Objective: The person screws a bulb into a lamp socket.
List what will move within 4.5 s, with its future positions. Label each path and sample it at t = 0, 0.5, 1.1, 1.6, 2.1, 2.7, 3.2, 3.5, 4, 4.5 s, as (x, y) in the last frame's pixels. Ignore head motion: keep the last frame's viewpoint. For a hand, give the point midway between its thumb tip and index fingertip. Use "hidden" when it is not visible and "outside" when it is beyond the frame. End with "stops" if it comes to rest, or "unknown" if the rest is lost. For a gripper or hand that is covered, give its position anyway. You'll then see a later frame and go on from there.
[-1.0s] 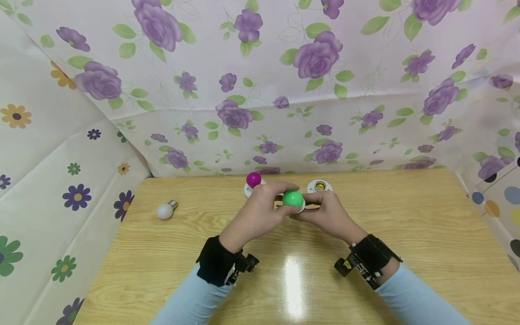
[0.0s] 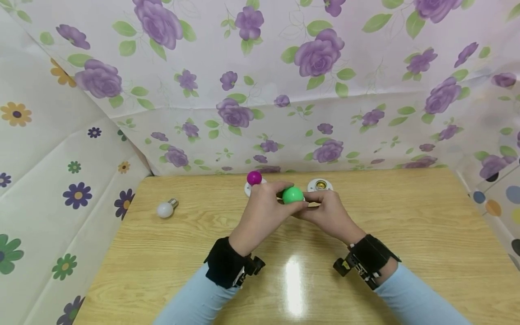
left hand: (299, 197) (297, 201) (296, 187) (296, 194) (296, 187) (295, 190) (294, 190) (292, 184) (296, 190) (296, 191)

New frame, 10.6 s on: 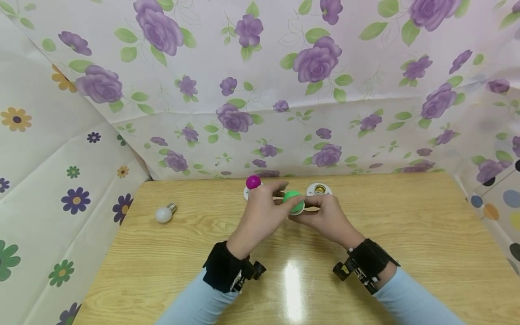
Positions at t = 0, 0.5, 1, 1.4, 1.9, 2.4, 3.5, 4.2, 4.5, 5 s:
left hand: (293, 190) (297, 198) stops

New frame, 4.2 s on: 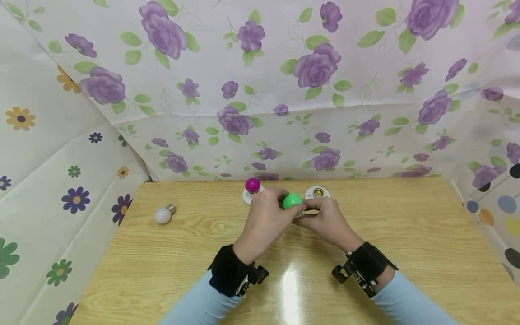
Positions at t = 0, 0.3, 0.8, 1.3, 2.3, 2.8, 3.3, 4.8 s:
left hand: (295, 202) (294, 203) (296, 200) (296, 201) (294, 204) (293, 192) (295, 198) (295, 200)

